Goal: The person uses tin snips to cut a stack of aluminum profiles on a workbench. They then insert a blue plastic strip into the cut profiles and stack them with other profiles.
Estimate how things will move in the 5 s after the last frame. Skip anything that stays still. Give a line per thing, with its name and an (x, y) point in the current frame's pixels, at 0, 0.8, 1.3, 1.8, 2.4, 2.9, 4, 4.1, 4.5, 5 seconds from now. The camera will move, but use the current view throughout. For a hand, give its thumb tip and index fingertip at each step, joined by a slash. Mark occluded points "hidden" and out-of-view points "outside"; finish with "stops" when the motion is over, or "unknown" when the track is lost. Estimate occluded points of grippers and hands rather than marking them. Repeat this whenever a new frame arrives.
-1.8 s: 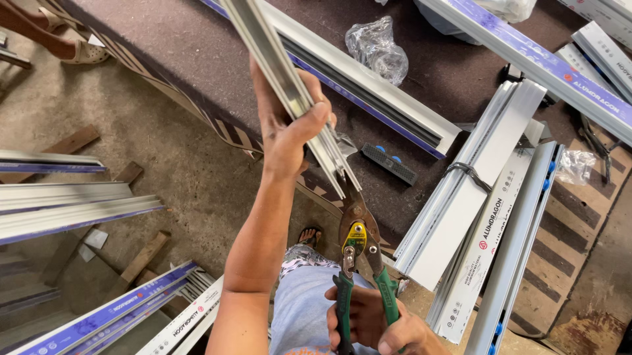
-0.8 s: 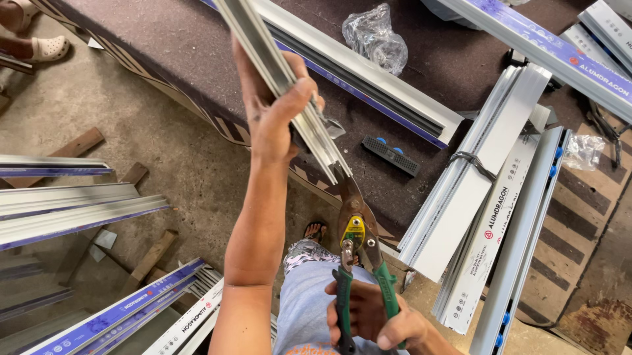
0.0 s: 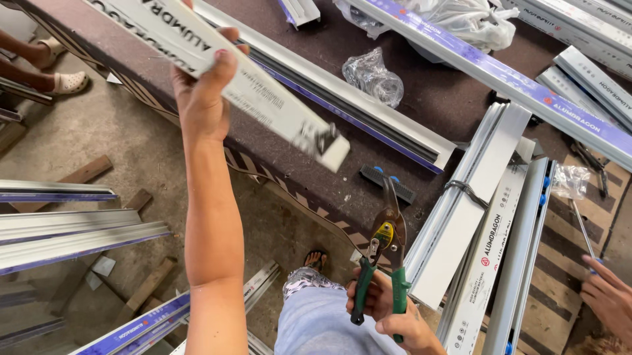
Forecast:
green-handled tin snips: (387, 237) (388, 207) (401, 228) (358, 255) (363, 252) (364, 250) (366, 248) (365, 248) (361, 247) (366, 219)
short white aluminum profile with notched ends: (202, 51) (322, 182) (281, 144) (259, 94) (281, 99) (290, 98) (291, 91) (292, 91) (299, 94) (262, 92)
left hand: (233, 60)/(205, 22) (310, 168)/(295, 137) (330, 225)/(315, 209) (302, 133)/(289, 112) (331, 154)/(311, 121) (335, 155)/(314, 119) (334, 139)/(310, 104) (335, 140)/(310, 103) (340, 141)/(313, 98) (285, 110)/(274, 89)
right hand: (384, 325)/(357, 271) (368, 268)/(360, 235) (384, 301)/(377, 251) outside/(339, 302) (394, 349)/(341, 302) (396, 354)/(334, 311) outside/(338, 307) outside/(340, 310) (374, 351)/(333, 313) (369, 285)/(372, 246)

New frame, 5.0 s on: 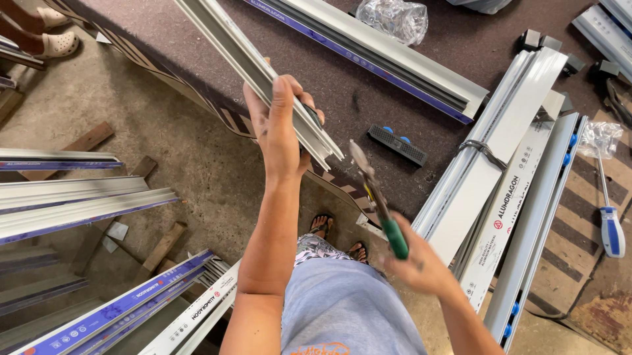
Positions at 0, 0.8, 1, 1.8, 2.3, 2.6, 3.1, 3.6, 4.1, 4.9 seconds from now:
green-handled tin snips: (375, 197) (341, 146) stops
short white aluminum profile with notched ends: (252, 64) (244, 96) (241, 103) (240, 86) (294, 96) (380, 166) (245, 147) (193, 174) (205, 190) (227, 137)
black roller strip with blue wheels: (397, 144) (401, 133) (409, 127) (386, 185) (329, 172) (317, 251) (129, 105) (80, 108) (98, 135) (128, 52)
crumpled clear plastic bag: (392, 20) (392, 20) (392, 20) (392, 20) (392, 20) (392, 20) (392, 20) (392, 20) (402, 6) outside
left hand: (280, 85)/(266, 59) (282, 136)/(293, 138) (281, 131)/(292, 136) (308, 130)/(314, 136) (324, 167)/(324, 156) (310, 257)/(325, 230) (297, 168)/(281, 129) (182, 172)/(199, 164) (184, 182)/(200, 183) (223, 126)/(238, 126)
right hand: (381, 264)/(382, 223) (411, 151)/(423, 134) (417, 150)/(435, 139) (386, 220)/(401, 205) (389, 219)/(390, 170) (460, 163)/(441, 139) (364, 166)/(348, 156) outside (365, 29)/(365, 20) (477, 17)/outside

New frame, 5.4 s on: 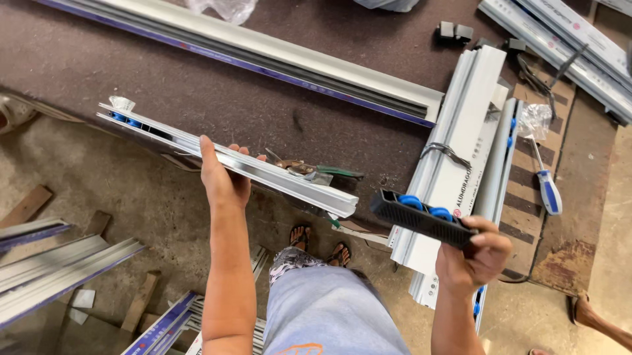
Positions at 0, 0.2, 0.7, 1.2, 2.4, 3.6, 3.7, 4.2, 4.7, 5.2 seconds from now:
short white aluminum profile with notched ends: (227, 160) (242, 164) (247, 165) (244, 162) (285, 202) (494, 214) (493, 214) (492, 215) stops
black roller strip with blue wheels: (131, 122) (151, 122) (162, 121) (157, 119) (190, 142) (518, 133) (516, 133) (517, 135) (534, 137) (528, 140)
black roller strip with blue wheels: (425, 219) (420, 234) (408, 254) (382, 239) (372, 269) (471, 297) stops
short aluminum profile with blue rollers: (496, 192) (496, 192) (496, 192) (496, 192) (496, 192) (496, 192) (496, 192) (496, 192) (492, 212) (488, 214)
short white Alumdragon profile with black tape: (471, 177) (471, 177) (471, 177) (471, 177) (471, 177) (471, 177) (471, 177) (471, 177) (471, 177) (460, 195)
left hand: (200, 142)/(217, 144) (212, 142)/(231, 146) (221, 140)/(244, 148) (229, 142)/(247, 150) (283, 198)/(262, 187) (380, 257)/(375, 235) (382, 258)/(377, 235) (384, 254)/(381, 233) (393, 272)/(380, 263) (438, 294)/(423, 275)
right hand: (452, 242)/(478, 240) (450, 256)/(475, 265) (438, 282)/(457, 292) (409, 281)/(466, 260) (387, 310)/(390, 250) (473, 296)/(486, 275) (473, 300)/(486, 273) (462, 308)/(474, 275) (464, 308)/(460, 275) (460, 309)/(468, 276)

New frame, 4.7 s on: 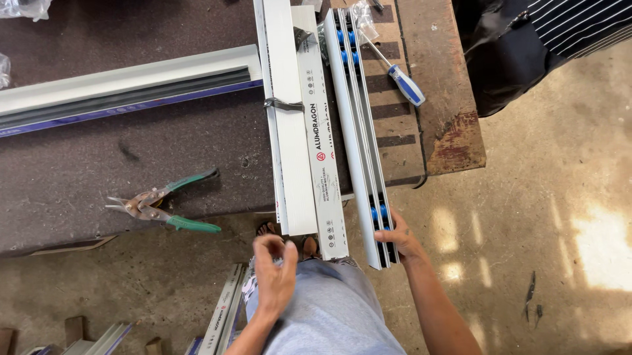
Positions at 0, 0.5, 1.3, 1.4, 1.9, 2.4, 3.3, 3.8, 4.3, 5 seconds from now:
short white aluminum profile with notched ends: (369, 136) (368, 140) (374, 141) (377, 142) (397, 137) (409, 134) (446, 142) (443, 142) (434, 140) (449, 141)
black roller strip with blue wheels: (354, 49) (350, 55) (363, 55) (364, 56) (388, 41) (401, 33) (456, 59) (460, 59) (437, 55) hidden
black roller strip with blue wheels: (386, 221) (384, 224) (387, 227) (389, 226) (407, 230) (422, 234) (445, 225) (440, 223) (442, 221) hidden
short aluminum profile with blue rollers: (354, 138) (355, 141) (361, 143) (363, 143) (368, 137) stops
short white Alumdragon profile with black tape: (318, 136) (322, 138) (341, 150) (343, 150) (339, 149) (363, 149) (425, 142) (412, 134) stops
short white Alumdragon profile: hidden hidden (323, 126) (323, 126) (323, 126) (323, 126) (323, 126) (323, 126) (347, 137) (339, 136)
left hand: (291, 243)/(281, 240) (351, 236)/(338, 225) (372, 242)/(327, 197) (372, 241)/(329, 199) (354, 237)/(326, 203) (374, 256)/(346, 216) (428, 221)/(401, 196) (352, 246)/(339, 230) (368, 227)/(343, 201) (354, 243)/(337, 219)
right hand: (376, 236)/(372, 206) (374, 238)/(377, 203) (379, 224)/(380, 204) (382, 224)/(383, 204) (398, 226)/(395, 207) (414, 233)/(407, 212) (431, 224)/(437, 203) (422, 230)/(432, 198) (427, 227)/(428, 202) (433, 207)/(444, 186)

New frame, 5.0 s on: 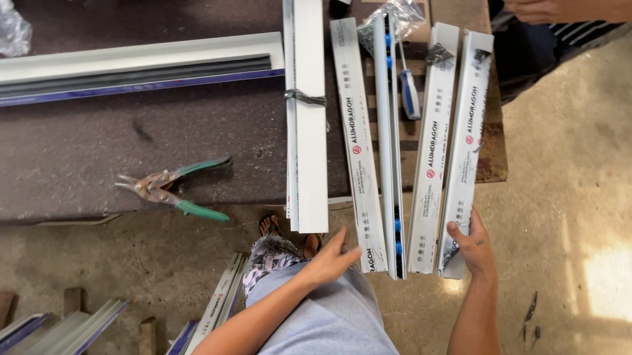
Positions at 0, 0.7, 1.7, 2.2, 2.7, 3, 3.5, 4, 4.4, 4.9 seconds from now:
green-handled tin snips: (162, 187) (162, 187) (174, 171) (180, 173) (165, 185) (64, 178) (14, 172) outside outside (172, 221)
short white aluminum profile with notched ends: (467, 153) (428, 149) stops
tied bundle of aluminum profiles: (305, 101) (303, 103) (349, 138) (415, 175) (310, 169) (237, 161) (200, 148) (177, 149) stops
long aluminum track with purple film: (133, 71) (133, 71) (133, 71) (59, 110) outside stops
left hand: (360, 250)/(345, 223) (316, 214)/(292, 200) (205, 197)/(181, 157) (174, 126)/(165, 112) (191, 205)/(166, 150) (98, 191)/(58, 142) (43, 184)/(3, 155) (87, 157)/(45, 136) (12, 196)/outside (181, 226)/(193, 211)
right hand: (446, 220)/(457, 199) (322, 173)/(319, 160) (369, 214)/(371, 189) (405, 275)/(426, 223) (360, 247)/(353, 207) (305, 231)/(301, 178) (281, 166)/(246, 134) (222, 177)/(225, 125) (229, 185)/(236, 148) (249, 250)/(234, 237)

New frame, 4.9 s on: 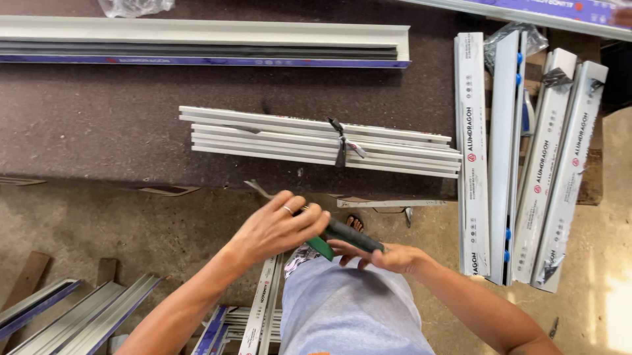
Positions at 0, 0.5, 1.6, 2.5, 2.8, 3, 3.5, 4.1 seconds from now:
green-handled tin snips: (306, 219) (379, 224) (369, 169) (377, 164) (374, 160) (374, 160) (368, 161) (368, 161)
left hand: (304, 224)/(328, 212) (353, 197)/(379, 190) (336, 165)/(329, 163) (337, 153)/(329, 156) stops
right hand: (377, 261)/(334, 240) (389, 275)/(373, 233) (417, 214)/(405, 179) (408, 206)/(420, 193) (413, 205)/(420, 192) (409, 203)/(415, 190) (402, 204)/(416, 194) (397, 207)/(405, 194)

